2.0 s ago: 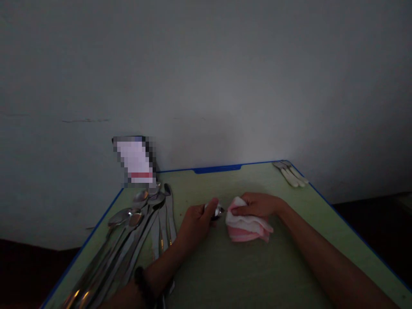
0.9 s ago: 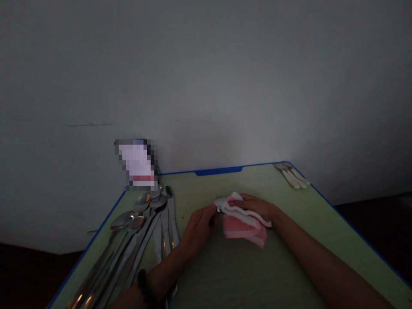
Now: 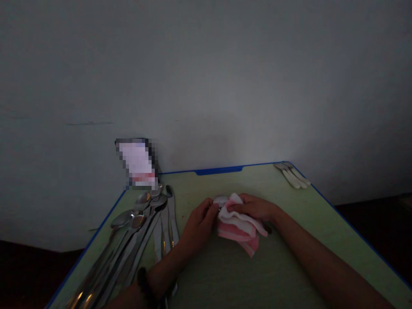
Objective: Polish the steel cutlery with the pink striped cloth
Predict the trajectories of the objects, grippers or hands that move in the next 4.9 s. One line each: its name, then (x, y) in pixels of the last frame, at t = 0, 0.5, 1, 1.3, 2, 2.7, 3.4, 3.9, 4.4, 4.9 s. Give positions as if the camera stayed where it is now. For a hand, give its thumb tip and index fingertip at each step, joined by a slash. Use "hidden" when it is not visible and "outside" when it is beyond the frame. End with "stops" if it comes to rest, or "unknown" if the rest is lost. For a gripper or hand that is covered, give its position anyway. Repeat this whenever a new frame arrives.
left hand: (218, 206)/(215, 216) (220, 207)/(216, 218) (222, 209)/(222, 218) (222, 209)/(223, 216) (222, 209)/(224, 216) (222, 209)/(221, 213) (220, 206)/(220, 212) stops

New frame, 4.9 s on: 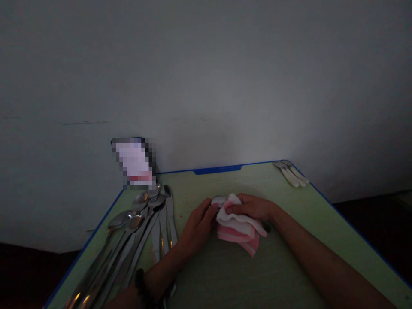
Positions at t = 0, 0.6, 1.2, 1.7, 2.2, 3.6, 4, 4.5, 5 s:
pink and white striped cloth: (239, 225) (240, 225) (240, 225) (239, 224) (244, 206) (245, 221) (245, 223) (244, 225) (253, 232)
steel spoon: (219, 202) (219, 202) (219, 202) (212, 200) (219, 191) (219, 205) (221, 206) (220, 205) (222, 215)
left hand: (218, 206)/(217, 214) (219, 206)/(218, 214) (218, 206)/(218, 213) (199, 196)/(201, 201) (201, 194)/(198, 184) (221, 211)/(219, 193) (226, 215)/(225, 193) (226, 217)/(226, 198) (227, 236)/(229, 205)
right hand: (227, 214)/(228, 218) (228, 214)/(228, 218) (228, 214)/(228, 218) (228, 211)/(228, 216) (238, 192)/(234, 200) (228, 208)/(235, 216) (229, 208)/(236, 215) (230, 212)/(237, 218) (234, 220)/(236, 222)

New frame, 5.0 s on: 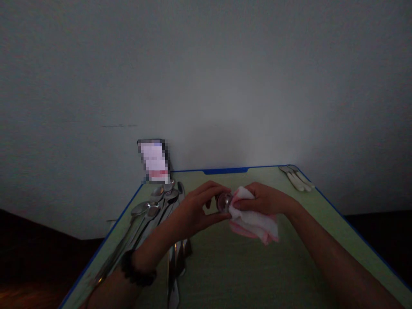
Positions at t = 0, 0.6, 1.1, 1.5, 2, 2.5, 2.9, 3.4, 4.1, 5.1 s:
pink and white striped cloth: (252, 219) (249, 210) (248, 223) (253, 220) (255, 221) (260, 217) (263, 216) (258, 216) (263, 215) (256, 224)
steel spoon: (226, 203) (218, 190) (206, 198) (224, 196) (212, 199) (226, 195) (230, 194) (228, 192) (229, 191) (224, 199)
left hand: (229, 218)/(232, 194) (215, 197)/(216, 190) (218, 203)/(208, 213) (222, 203)/(218, 195) (232, 205)/(220, 206) (231, 203)/(223, 195) (221, 200)/(221, 201) (222, 199)/(222, 196) (218, 194)/(219, 197) (232, 213)/(228, 202)
right hand: (236, 207)/(237, 211) (228, 195)/(235, 199) (228, 211)/(231, 212) (237, 207)/(238, 208) (237, 208)/(242, 211) (240, 204)/(242, 206) (243, 203)/(246, 205) (240, 206)/(241, 207) (241, 200)/(245, 204) (236, 210)/(239, 212)

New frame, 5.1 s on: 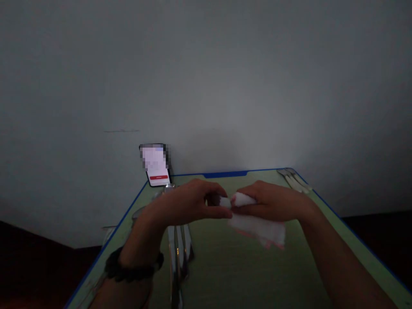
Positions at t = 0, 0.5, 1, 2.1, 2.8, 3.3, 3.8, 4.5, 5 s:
pink and white striped cloth: (256, 225) (259, 213) (247, 209) (263, 216) (272, 219) (261, 215) (255, 225) (258, 216) (270, 209)
steel spoon: (226, 203) (232, 189) (230, 188) (231, 198) (231, 201) (228, 195) (220, 192) (227, 195) (236, 190)
left hand: (234, 216)/(230, 205) (221, 192)/(223, 199) (236, 195)/(223, 219) (222, 201)/(224, 192) (235, 201)/(218, 208) (222, 191)/(209, 205) (235, 192)/(221, 207) (232, 184)/(224, 207) (224, 203)/(222, 190)
right hand: (238, 212)/(240, 215) (244, 199)/(245, 203) (235, 197)/(234, 197) (245, 202)/(248, 207) (247, 206)/(249, 211) (241, 201)/(244, 206) (233, 209)/(236, 213) (237, 203)/(240, 206) (253, 196)/(252, 198)

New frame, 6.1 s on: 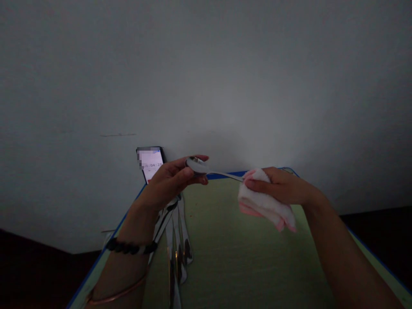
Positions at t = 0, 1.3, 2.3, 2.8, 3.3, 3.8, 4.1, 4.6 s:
pink and white striped cloth: (264, 202) (248, 207) (243, 181) (232, 212) (242, 212) (244, 201) (240, 205) (235, 192)
steel spoon: (225, 174) (210, 163) (211, 179) (211, 197) (217, 199) (215, 193) (215, 196) (208, 187)
left hand: (193, 172)/(206, 161) (200, 152)/(205, 154) (213, 183)/(213, 199) (212, 200)/(209, 207) (212, 200)/(213, 209) (212, 196)/(214, 207) (214, 201)/(216, 212) (199, 185)/(190, 211)
right hand: (248, 186)/(249, 195) (235, 190)/(241, 199) (245, 165)/(237, 167) (232, 200)/(216, 194) (236, 206)/(228, 197) (245, 195)/(226, 187) (239, 200)/(223, 198) (233, 174)/(232, 182)

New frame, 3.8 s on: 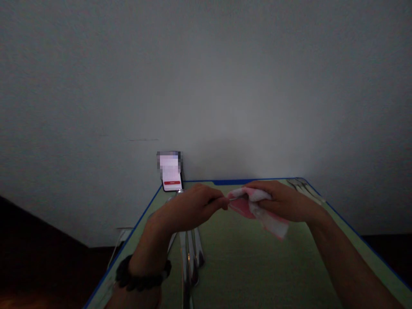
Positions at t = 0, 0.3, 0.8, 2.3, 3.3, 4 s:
pink and white striped cloth: (257, 209) (254, 213) (250, 200) (248, 236) (259, 183) (235, 216)
steel spoon: (230, 199) (230, 202) (225, 193) hidden (258, 189) (216, 198)
left hand: (228, 202)/(229, 213) (230, 207)/(231, 218) (217, 192)/(208, 214) (236, 208)/(219, 228) (255, 201)/(250, 217) (223, 189)/(219, 200)
right hand: (258, 204)/(240, 195) (252, 208)/(238, 204) (249, 184)/(247, 190) (239, 223)/(243, 227) (270, 172)/(262, 185) (230, 204)/(235, 218)

